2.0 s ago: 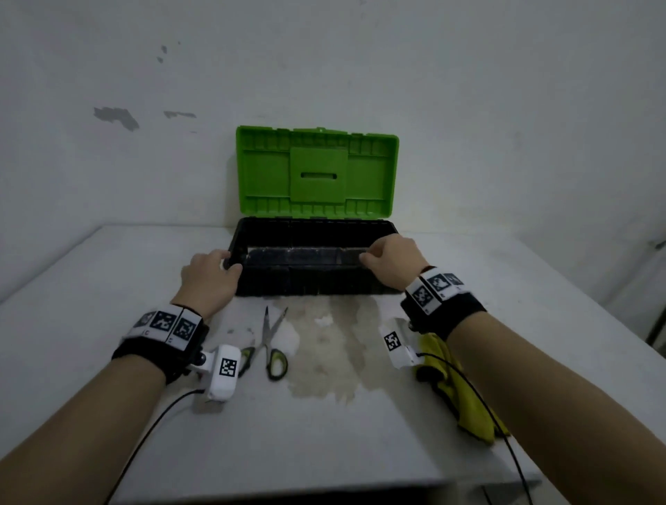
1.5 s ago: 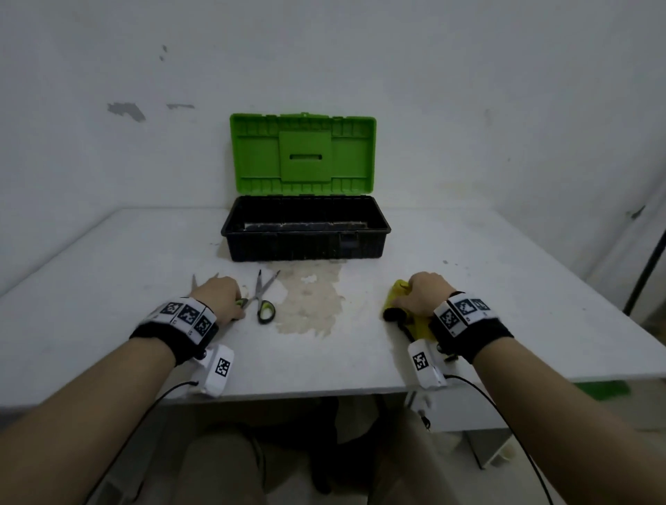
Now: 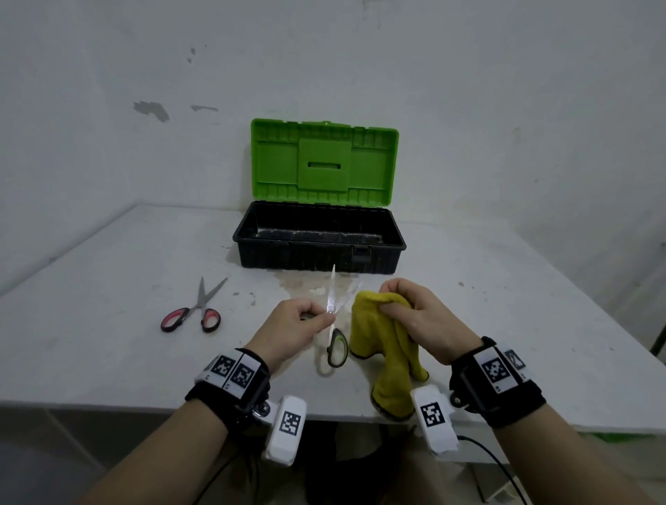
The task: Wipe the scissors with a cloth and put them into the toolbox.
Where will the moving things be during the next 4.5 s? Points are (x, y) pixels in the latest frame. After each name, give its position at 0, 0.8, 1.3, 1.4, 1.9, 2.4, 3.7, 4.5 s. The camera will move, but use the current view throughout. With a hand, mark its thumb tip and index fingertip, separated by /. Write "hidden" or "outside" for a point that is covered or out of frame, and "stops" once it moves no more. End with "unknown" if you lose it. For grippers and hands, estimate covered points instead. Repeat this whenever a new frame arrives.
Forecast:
green-handled scissors: (332, 318) (347, 324) (357, 316) (357, 315) (348, 313) (349, 320) stops
yellow cloth: (385, 349) (387, 353) (382, 354) (383, 353) (386, 339) (384, 349) (386, 366) (393, 334)
left hand: (333, 315)/(328, 322) (346, 315)/(345, 329) (357, 309)/(355, 326) (357, 308)/(354, 325) (348, 306)/(348, 320) (350, 314)/(347, 326) (352, 319)/(349, 328) (351, 321)/(347, 330)
right hand: (380, 301)/(377, 300) (367, 307)/(369, 300) (373, 302)/(368, 296) (373, 305)/(370, 290) (385, 288)/(378, 281) (362, 311)/(356, 298) (366, 311)/(362, 308) (388, 287)/(382, 286)

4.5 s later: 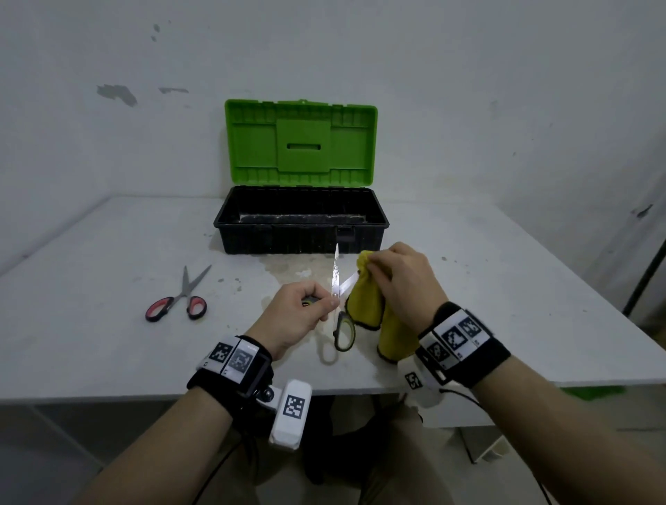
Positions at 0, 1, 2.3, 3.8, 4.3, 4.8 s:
yellow cloth: (377, 307) (374, 323) (378, 331) (391, 311) (390, 310) (382, 322)
left hand: (336, 298)/(332, 307) (323, 296)/(329, 289) (342, 296)/(336, 291) (343, 306)/(339, 301) stops
right hand: (370, 263)/(365, 262) (360, 277)/(354, 272) (354, 295)/(348, 292) (383, 265)/(379, 265) (383, 262)/(378, 261) (371, 271)/(367, 272)

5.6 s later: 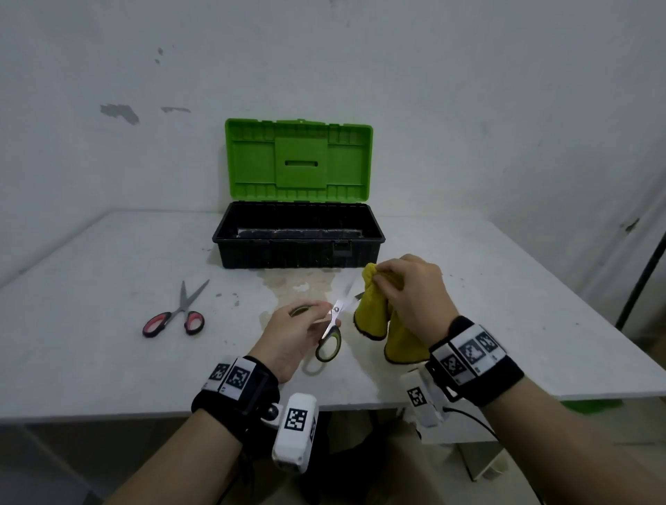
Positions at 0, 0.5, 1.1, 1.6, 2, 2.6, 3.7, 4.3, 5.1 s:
green-handled scissors: (335, 311) (333, 307) (346, 333) (337, 324) (338, 321) (337, 327) (347, 316) (327, 314) (321, 319)
yellow cloth: (385, 318) (381, 357) (385, 361) (376, 355) (378, 352) (377, 369) (388, 357) (383, 357) (382, 342)
left hand: (327, 309)/(330, 309) (316, 305)/(321, 305) (333, 323)/(338, 329) (346, 335)/(338, 334) (350, 336)/(339, 334) (349, 344)/(346, 337) (343, 319)/(351, 310) (328, 316)/(329, 312) (320, 318)/(320, 331)
right hand: (377, 274)/(373, 273) (362, 308)/(359, 302) (358, 315)/(357, 309) (349, 315)/(344, 306) (350, 304)/(347, 303) (336, 323)/(334, 324) (356, 313)/(352, 309) (355, 314)/(352, 309) (375, 292)/(368, 292)

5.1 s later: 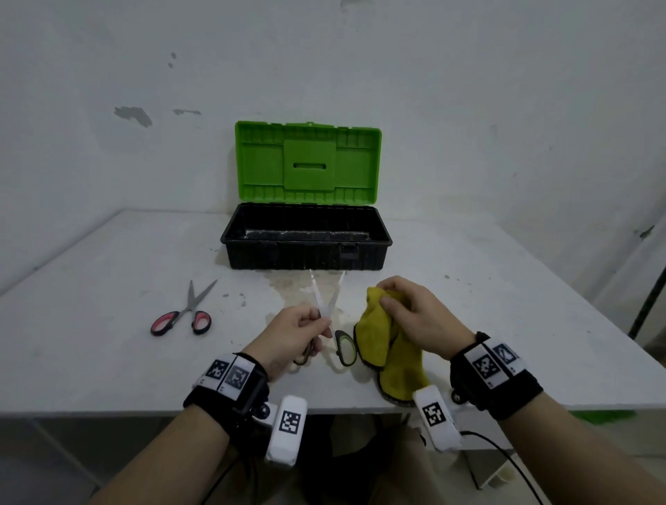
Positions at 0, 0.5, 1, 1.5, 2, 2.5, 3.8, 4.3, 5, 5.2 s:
green-handled scissors: (327, 322) (336, 312) (339, 313) (339, 317) (340, 324) (341, 325) (341, 343) (343, 343) (356, 341) (352, 325)
yellow cloth: (388, 346) (372, 352) (374, 356) (374, 360) (376, 358) (377, 359) (380, 367) (383, 369) (394, 333) (401, 313)
left hand: (326, 320)/(326, 333) (339, 317)/(341, 338) (341, 320)/(341, 340) (342, 324)/(345, 342) (341, 322)/(340, 342) (342, 323)/(341, 341) (343, 333)/(341, 335) (347, 336)/(343, 340) (361, 329)/(357, 334) (353, 321)/(352, 326)
right hand: (382, 296)/(375, 295) (353, 320)/(347, 306) (353, 318)/(345, 311) (350, 320)/(347, 316) (355, 314)/(351, 312) (355, 314)/(353, 313) (348, 326)/(342, 318) (349, 327)/(344, 322) (371, 281)/(369, 279) (386, 267)/(382, 265)

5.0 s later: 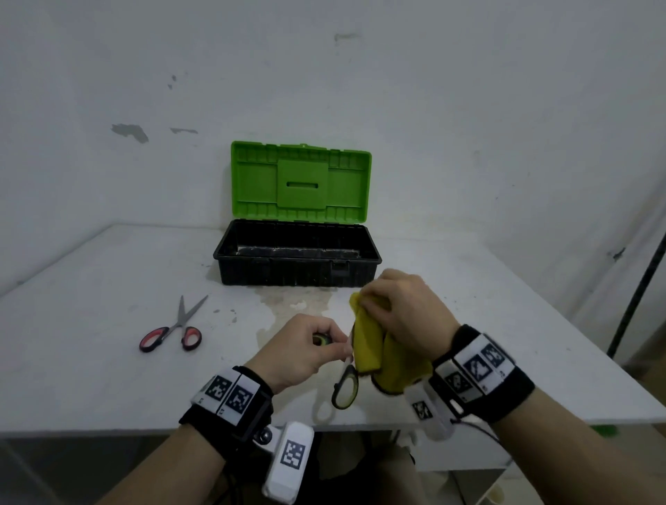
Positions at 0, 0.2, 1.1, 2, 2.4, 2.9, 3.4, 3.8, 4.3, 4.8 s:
green-handled scissors: (347, 357) (343, 340) (342, 356) (342, 344) (335, 344) (330, 343) (332, 366) (325, 331) (342, 315) (355, 290)
yellow cloth: (383, 349) (390, 330) (376, 357) (382, 377) (373, 383) (374, 369) (372, 383) (386, 389) (399, 347) (379, 351)
left hand: (351, 345)/(347, 350) (344, 337)/(342, 342) (347, 343)/(342, 345) (335, 328)/(341, 339) (319, 313)/(322, 341) (310, 316)/(307, 347) (319, 317)/(322, 347) (300, 307)/(300, 335) (316, 297)/(317, 319) (331, 279)/(344, 301)
right hand: (362, 297)/(360, 296) (376, 285)/(372, 282) (356, 306)/(355, 305) (356, 323)/(355, 320) (348, 337)/(347, 334) (346, 325)/(345, 327) (335, 340)/(335, 340) (362, 342)/(360, 338) (392, 313)/(393, 309) (367, 309)/(368, 323)

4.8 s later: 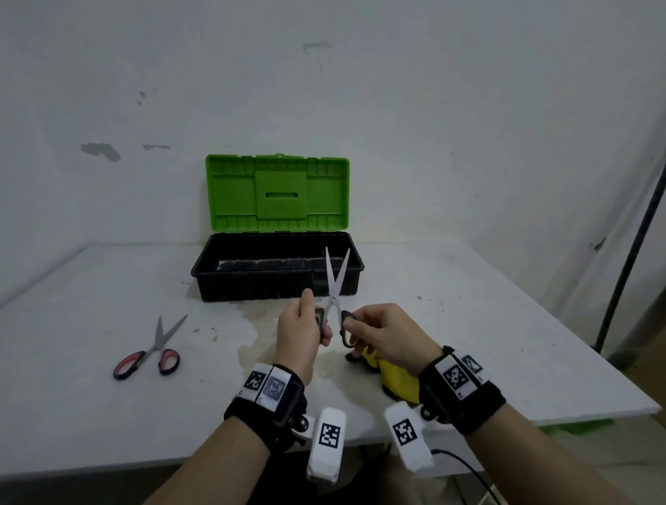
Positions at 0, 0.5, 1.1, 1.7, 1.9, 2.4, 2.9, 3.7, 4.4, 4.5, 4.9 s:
green-handled scissors: (334, 301) (332, 301) (320, 278) (277, 243) (265, 256) hidden hidden hidden hidden hidden hidden
red-handled scissors: (157, 347) (157, 347) (157, 347) (157, 347) (157, 347) (157, 347) (157, 347) (158, 349) (284, 311) (296, 310) (315, 315)
yellow cloth: (391, 375) (391, 375) (391, 375) (391, 375) (391, 375) (391, 375) (391, 375) (367, 355) (350, 336) (358, 336) (377, 318)
left hand: (309, 291)/(323, 313) (322, 318)/(324, 317) (314, 292)/(313, 291) (200, 246)/(206, 251) (201, 259)/(214, 261) (202, 261)/(213, 259) (210, 278)/(206, 269) (152, 356)/(137, 361) (284, 313)/(286, 322) (295, 312)/(299, 320) (317, 324)/(316, 329)
right hand: (346, 320)/(348, 335) (347, 314)/(346, 323) (312, 297)/(330, 301) (272, 249)/(290, 254) (261, 259)/(277, 258) (263, 271)/(268, 274) (286, 269)/(296, 281) (388, 339)/(393, 343) (353, 290)/(365, 287) (357, 291)/(366, 285) (386, 286)/(382, 293)

